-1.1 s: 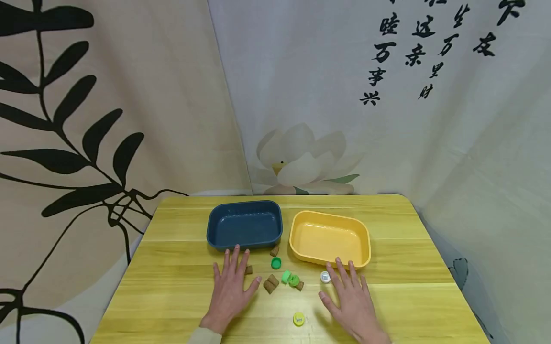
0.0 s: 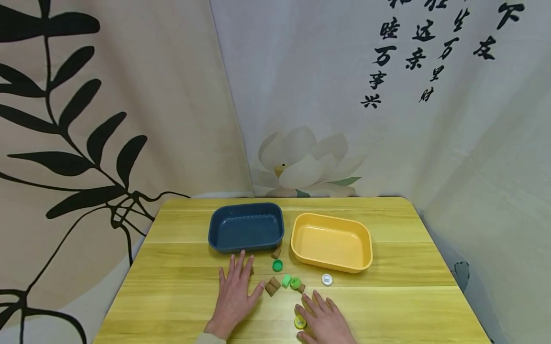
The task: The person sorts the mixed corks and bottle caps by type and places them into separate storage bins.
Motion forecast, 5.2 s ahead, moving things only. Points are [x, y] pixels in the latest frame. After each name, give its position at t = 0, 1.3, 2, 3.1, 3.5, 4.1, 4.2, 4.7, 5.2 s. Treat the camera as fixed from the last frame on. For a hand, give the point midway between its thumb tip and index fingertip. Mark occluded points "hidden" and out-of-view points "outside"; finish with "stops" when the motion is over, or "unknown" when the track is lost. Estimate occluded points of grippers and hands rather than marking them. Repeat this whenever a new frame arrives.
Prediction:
yellow bottle cap: [300, 322] [332, 284] [341, 257] [321, 246] stops
left hand: [253, 269] [296, 264] [297, 267] [295, 271] [294, 250] stops
right hand: [291, 320] [327, 284] [336, 257] [320, 242] [332, 252] [343, 271] [343, 272] [328, 282] [319, 283]

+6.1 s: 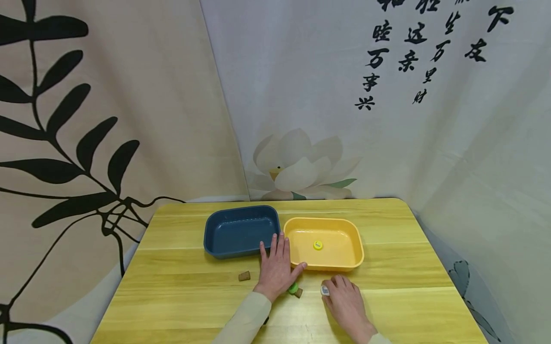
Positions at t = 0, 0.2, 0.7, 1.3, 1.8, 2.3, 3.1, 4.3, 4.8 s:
white bottle cap: [325, 290] [327, 291] [331, 282] [334, 258] [331, 245] [328, 245] stops
left hand: [291, 250] [291, 250] [291, 250] [291, 250] [291, 250] [291, 251] [291, 251] [260, 261] [253, 276]
right hand: [318, 290] [320, 290] [324, 282] [327, 257] [324, 244] [321, 246] [341, 241] unknown

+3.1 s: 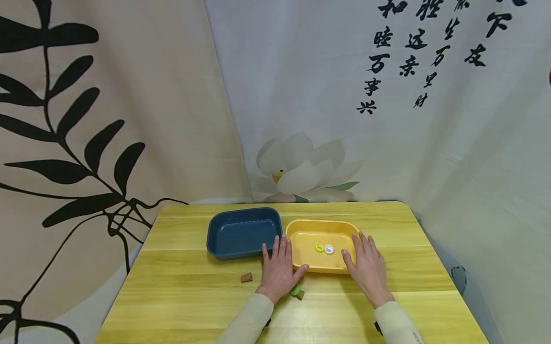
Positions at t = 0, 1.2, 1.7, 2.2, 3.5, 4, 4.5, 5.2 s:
pale green bottle cap: hidden [286, 286] [286, 286] [286, 286] [287, 287] [284, 282] [291, 267] [306, 247]
left hand: [293, 252] [263, 262] [256, 277] [277, 289] [282, 285] [280, 281] [287, 265] [301, 246]

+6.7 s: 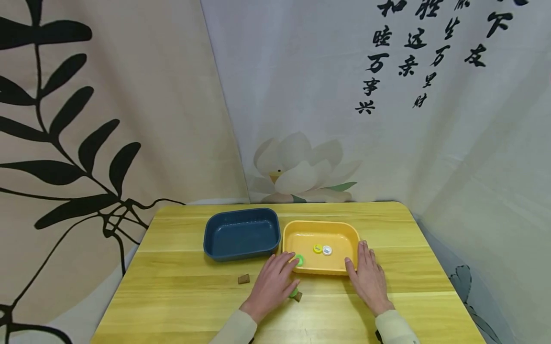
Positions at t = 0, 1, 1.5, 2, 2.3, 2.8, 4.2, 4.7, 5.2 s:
lime green bottle cap: [294, 293] hidden hidden hidden [289, 287] [299, 268] [315, 263] stops
left hand: [294, 269] [293, 295] [287, 290] [286, 288] [286, 283] [297, 266] [309, 254] [278, 270] [250, 263]

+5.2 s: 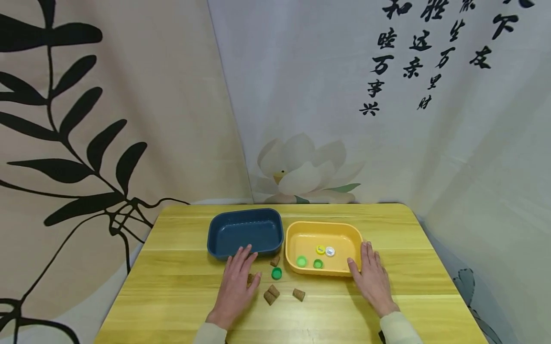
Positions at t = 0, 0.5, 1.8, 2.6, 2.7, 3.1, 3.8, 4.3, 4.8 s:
brown cork: [299, 294] [299, 294] [299, 294] [292, 294] [292, 293] [287, 276] [261, 248] [249, 243] [251, 247]
left hand: [254, 263] [226, 242] [222, 238] unknown
right hand: [352, 250] [341, 257] [290, 294] [288, 295] [286, 292] [279, 277] [255, 248] [243, 243] [244, 244]

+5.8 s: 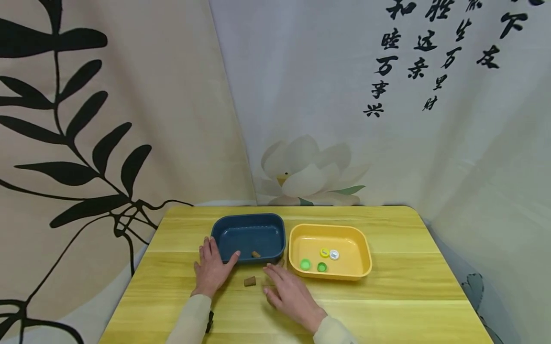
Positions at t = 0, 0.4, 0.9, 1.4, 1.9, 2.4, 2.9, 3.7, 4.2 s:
pair of brown corks: hidden hidden hidden [285, 264] [293, 282] [309, 286] [306, 290] [301, 295] [297, 287]
right hand: [259, 277] [271, 274] [267, 272] [270, 270] [282, 285] [291, 293] [296, 292] [297, 295] [292, 286]

